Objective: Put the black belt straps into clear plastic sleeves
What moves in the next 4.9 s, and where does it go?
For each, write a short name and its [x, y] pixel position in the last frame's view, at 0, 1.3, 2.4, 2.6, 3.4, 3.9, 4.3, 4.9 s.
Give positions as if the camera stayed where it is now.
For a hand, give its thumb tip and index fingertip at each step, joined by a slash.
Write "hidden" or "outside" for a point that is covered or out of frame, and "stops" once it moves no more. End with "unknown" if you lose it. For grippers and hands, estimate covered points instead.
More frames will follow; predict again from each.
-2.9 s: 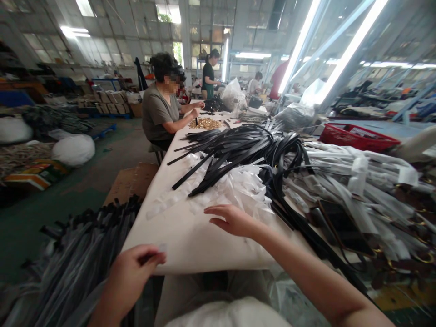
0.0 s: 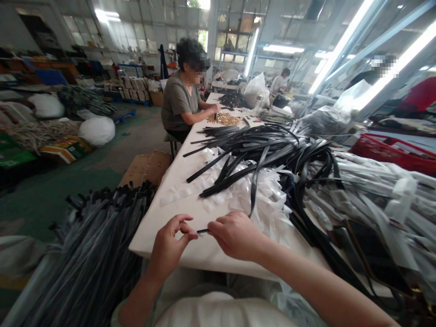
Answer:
black belt strap: [253, 195] [256, 198] [238, 200] [232, 198] [213, 228] [214, 227] [211, 224] [197, 218]
clear plastic sleeve: [193, 233] [200, 233] [188, 240] [190, 234] [198, 240] [200, 239] [182, 256] [183, 226]
left hand: [195, 231]/[192, 218] [200, 232]/[199, 219] [188, 228]/[191, 214] [184, 225]/[186, 210] [199, 228]/[199, 209] [202, 227]/[203, 210] [205, 240]/[206, 211] [205, 228]/[206, 200]
right hand: [214, 234]/[215, 235] [218, 238]/[220, 239] [208, 224]/[215, 222] [207, 218]/[214, 217] [217, 214]/[226, 219] [219, 210]/[229, 217] [216, 207]/[227, 214] [199, 227]/[207, 223]

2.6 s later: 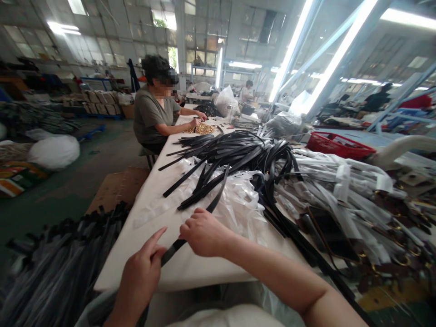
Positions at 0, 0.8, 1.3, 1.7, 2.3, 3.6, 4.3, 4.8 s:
black belt strap: [208, 209] [190, 244] [190, 243] [187, 241] [171, 237] [179, 250] [182, 246] [184, 249]
clear plastic sleeve: [167, 256] [175, 262] [177, 260] [157, 284] [156, 250] [172, 259] [176, 254] [178, 257]
left hand: [159, 248]/[161, 231] [175, 248]/[176, 227] [178, 246]/[180, 226] [182, 260]/[183, 227] [180, 247]/[181, 216] [172, 262]/[171, 284] [172, 258]/[176, 278] [181, 256]/[181, 275]
right hand: [183, 235]/[191, 233] [191, 229]/[201, 231] [193, 224]/[204, 230] [190, 221]/[201, 226] [173, 246]/[183, 240] [179, 235]/[193, 234] [183, 226]/[185, 223] [184, 231]/[191, 230]

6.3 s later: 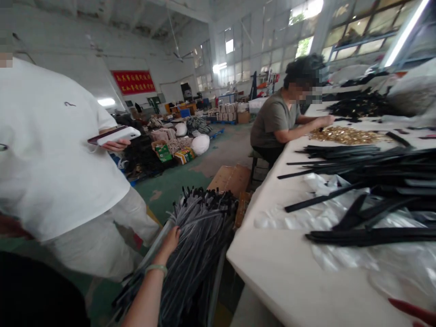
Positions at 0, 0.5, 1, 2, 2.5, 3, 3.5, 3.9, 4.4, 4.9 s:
clear plastic sleeve: hidden outside outside hidden hidden [290, 256] [301, 262] [314, 278] [320, 282] [309, 278]

